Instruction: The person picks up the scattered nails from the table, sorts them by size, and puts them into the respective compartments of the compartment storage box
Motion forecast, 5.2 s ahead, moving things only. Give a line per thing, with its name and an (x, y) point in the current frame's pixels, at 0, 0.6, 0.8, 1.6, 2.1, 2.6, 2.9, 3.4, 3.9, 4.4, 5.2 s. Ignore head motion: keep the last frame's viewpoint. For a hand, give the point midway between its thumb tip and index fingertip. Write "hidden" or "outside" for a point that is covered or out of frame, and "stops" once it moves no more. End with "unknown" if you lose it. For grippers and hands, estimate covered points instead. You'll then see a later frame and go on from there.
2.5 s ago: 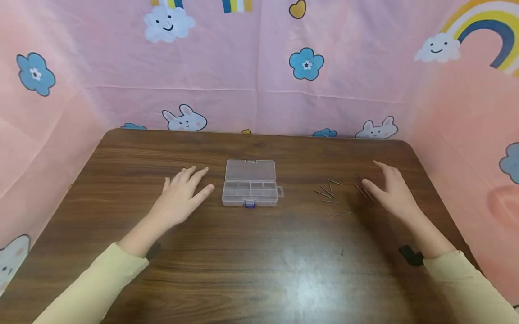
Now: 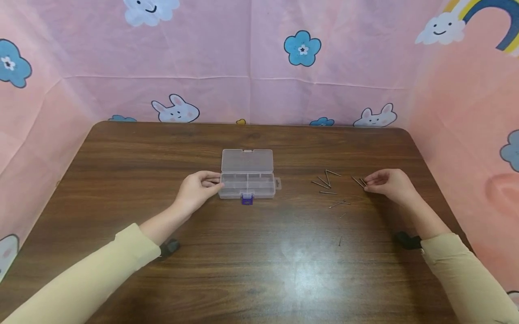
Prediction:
long metal nail: (363, 184) (364, 183) (364, 182) (335, 167) (300, 165) (270, 168) (257, 175) (256, 178) stops
right hand: (355, 185) (358, 185) (358, 184) (329, 168) (295, 166) (266, 169) (254, 175) (251, 178) (251, 179) (264, 168) (315, 157)

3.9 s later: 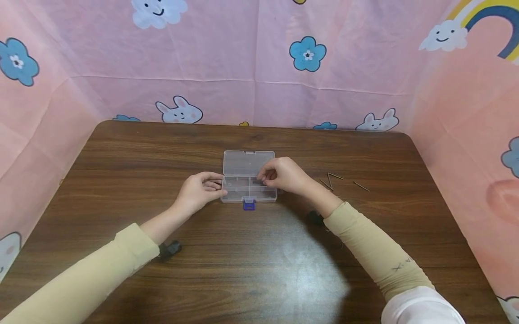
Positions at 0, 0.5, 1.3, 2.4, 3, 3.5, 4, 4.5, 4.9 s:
long metal nail: (361, 186) (361, 186) (361, 186) (361, 186) (361, 185) (359, 184) (359, 183) (348, 178) (333, 173)
right hand: (254, 181) (267, 170) (318, 161) (350, 177) (352, 182) (352, 185) (351, 183) (340, 180) (326, 174)

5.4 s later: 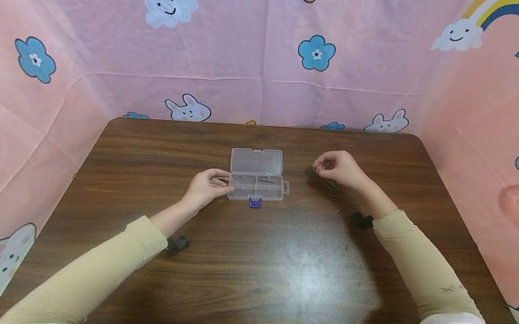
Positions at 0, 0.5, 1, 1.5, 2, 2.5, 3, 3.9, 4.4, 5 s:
long metal nail: (316, 168) (295, 169) (278, 171) (266, 176) (265, 179) (265, 180) (267, 180) stops
right hand: (308, 169) (288, 169) (271, 172) (259, 178) (257, 180) (257, 181) (259, 178) (301, 160) (322, 162) (331, 170)

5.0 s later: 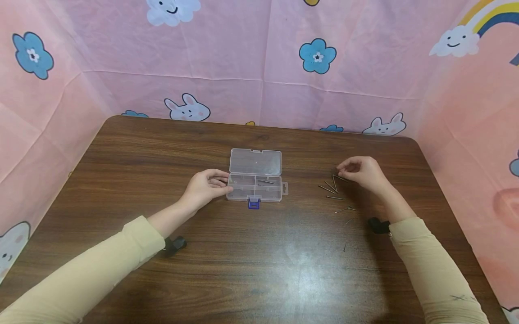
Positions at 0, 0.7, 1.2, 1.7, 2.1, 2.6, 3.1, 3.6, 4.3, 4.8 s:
long metal nail: (340, 176) (339, 176) (339, 176) (337, 174) (327, 172) (306, 170) (288, 169) (274, 173) (266, 179) (265, 180)
right hand: (330, 171) (332, 176) (333, 176) (330, 174) (320, 172) (300, 169) (283, 170) (269, 174) (260, 178) (259, 180)

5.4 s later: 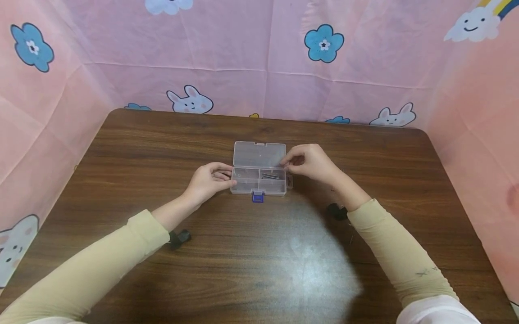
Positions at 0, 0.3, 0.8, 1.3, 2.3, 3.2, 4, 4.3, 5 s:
long metal nail: (340, 177) (340, 177) (340, 177) (340, 177) (340, 175) (340, 171) (323, 163) (310, 158) (282, 161)
right hand: (276, 166) (292, 161) (316, 159) (328, 166) (331, 173) (332, 173) (316, 163) (303, 159) (275, 162)

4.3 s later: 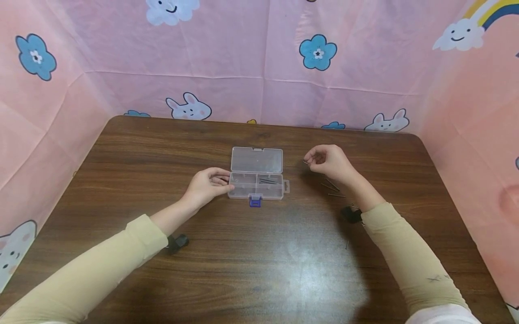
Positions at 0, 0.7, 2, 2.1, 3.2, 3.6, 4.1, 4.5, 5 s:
long metal nail: (307, 162) (279, 165) (266, 178) stops
right hand: (300, 163) (272, 166) (259, 178) (259, 178) (297, 169) (313, 172) (322, 179) (323, 182) (325, 182)

